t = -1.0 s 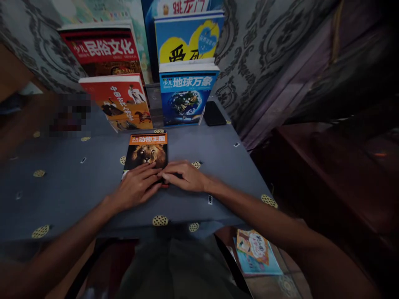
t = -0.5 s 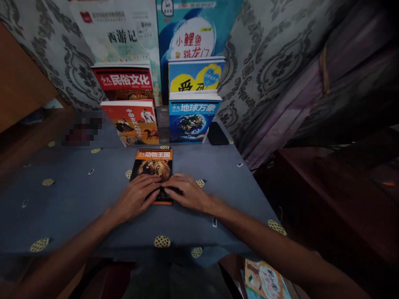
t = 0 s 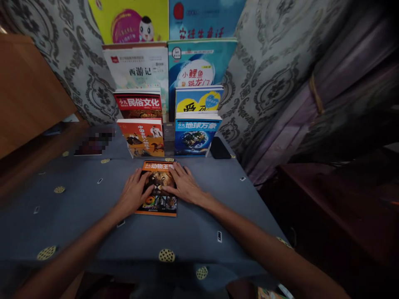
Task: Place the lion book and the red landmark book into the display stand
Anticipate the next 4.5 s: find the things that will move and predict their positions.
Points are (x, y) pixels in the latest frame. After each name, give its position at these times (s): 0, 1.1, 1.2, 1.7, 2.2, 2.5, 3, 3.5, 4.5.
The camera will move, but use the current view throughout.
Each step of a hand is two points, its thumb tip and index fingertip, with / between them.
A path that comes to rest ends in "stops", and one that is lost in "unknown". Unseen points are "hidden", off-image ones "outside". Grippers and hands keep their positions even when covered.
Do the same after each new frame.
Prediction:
orange lion book: (158, 187) (155, 179) (155, 176) (151, 172) (149, 175) (149, 176) (145, 166) (136, 155) (138, 126)
left hand: (151, 185)/(149, 173) (140, 165)/(143, 163) (136, 160)/(142, 160) (121, 157)/(138, 152) unknown
right hand: (162, 187)/(167, 167) (172, 188)/(169, 171) (172, 182)/(170, 170) (169, 180)/(174, 179) (173, 183)/(178, 187) (175, 182)/(176, 181) (169, 178)/(164, 177) (158, 166)/(153, 162) (158, 130)/(156, 125)

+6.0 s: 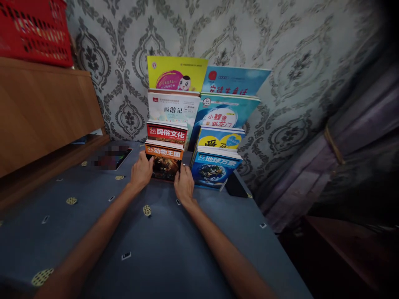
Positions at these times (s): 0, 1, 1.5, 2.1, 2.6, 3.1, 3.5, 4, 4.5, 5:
left hand: (151, 158)/(147, 154) (151, 157)/(148, 157) (151, 157)/(147, 157) (152, 158)/(148, 157) (152, 158)/(148, 157) (151, 157)/(147, 156) (153, 158)/(146, 157) (153, 159)/(146, 153) (129, 158)/(128, 157) (120, 166)/(113, 163)
right hand: (179, 172)/(178, 161) (182, 174)/(179, 163) (178, 168)/(178, 159) (179, 169)/(177, 157) (178, 170)/(177, 158) (178, 169)/(177, 159) (179, 168)/(179, 156) (180, 165)/(187, 145) (152, 192)/(143, 188) (148, 200)/(144, 200)

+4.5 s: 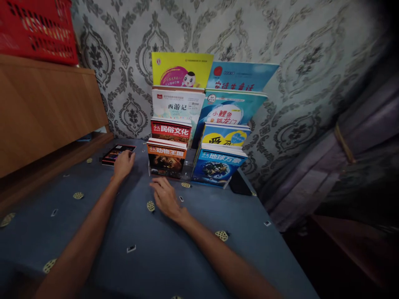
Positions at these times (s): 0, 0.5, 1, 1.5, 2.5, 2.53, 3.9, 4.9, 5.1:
red landmark book with black back cover: (117, 155) (114, 157) (116, 157) (123, 170) (142, 211) (145, 213) (226, 237) stops
left hand: (133, 155)/(132, 154) (124, 163)/(117, 160) (124, 164)/(124, 163) unknown
right hand: (156, 189)/(147, 185) (152, 196)/(148, 196) (151, 196)/(148, 196) (152, 195)/(147, 194) (179, 207)/(171, 201) (181, 207)/(173, 201) (194, 220)/(186, 214) (229, 221)/(220, 213) (230, 222)/(220, 212)

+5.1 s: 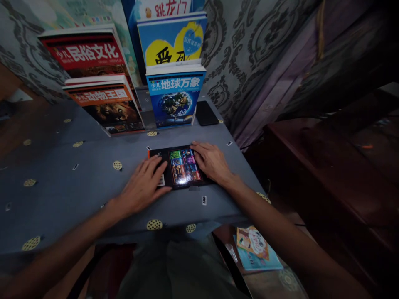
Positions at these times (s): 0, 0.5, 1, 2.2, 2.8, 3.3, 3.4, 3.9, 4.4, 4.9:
red landmark book with black back cover: (178, 168) (178, 168) (178, 168) (180, 166) (181, 166) (167, 176) (167, 176) (166, 173) (168, 173) (164, 176)
left hand: (170, 184)/(166, 162) (175, 186)/(176, 166) (165, 171)/(173, 164) (157, 174)/(156, 156) (158, 183)/(164, 168) (159, 165)/(158, 152) (157, 165)/(158, 152) (159, 162)/(162, 151) (180, 210)/(182, 186) (157, 191)/(157, 196)
right hand: (195, 153)/(187, 148) (206, 165)/(199, 160) (162, 208)/(153, 192) (200, 189)/(191, 178) (192, 160)/(194, 149) (174, 180)/(169, 178) (166, 180)/(158, 172) (180, 146)/(172, 143) (184, 144)/(177, 144) (188, 142)/(182, 140)

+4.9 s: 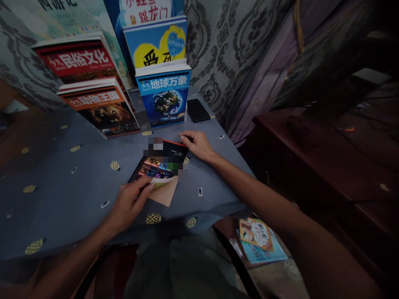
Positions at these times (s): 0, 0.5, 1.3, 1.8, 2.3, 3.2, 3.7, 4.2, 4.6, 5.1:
red landmark book with black back cover: (158, 169) (158, 171) (158, 170) (173, 172) (166, 139) (165, 167) (166, 166) (159, 164) stops
left hand: (153, 185)/(154, 190) (157, 198)/(165, 195) (149, 177)/(140, 156) (147, 167)/(156, 156) (144, 132)/(147, 142) (152, 149)/(156, 140) (157, 154)/(162, 146) (179, 196)/(178, 190) (180, 167)/(176, 154) (176, 160)/(173, 161)
right hand: (181, 138)/(176, 136) (180, 137)/(176, 137) (169, 157)/(163, 143) (170, 155)/(162, 150) unknown

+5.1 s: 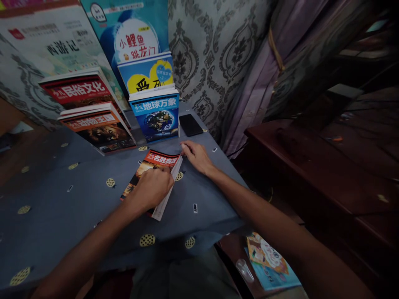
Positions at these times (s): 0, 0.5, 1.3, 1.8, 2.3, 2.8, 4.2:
red landmark book with black back cover: (153, 181) (153, 182) (154, 180) (153, 180) (157, 178) (159, 179) (136, 184)
left hand: (169, 175)/(166, 177) (167, 177)/(167, 177) (146, 155)/(155, 150) (147, 156)/(155, 151) (146, 160)/(151, 153) (149, 179)/(147, 165) (142, 163)/(144, 157)
right hand: (181, 145)/(177, 145) (175, 155)/(174, 161) (132, 205)/(125, 194) (146, 222)/(134, 211) (165, 211)/(152, 201) (163, 180)/(164, 165) (158, 161)/(154, 157)

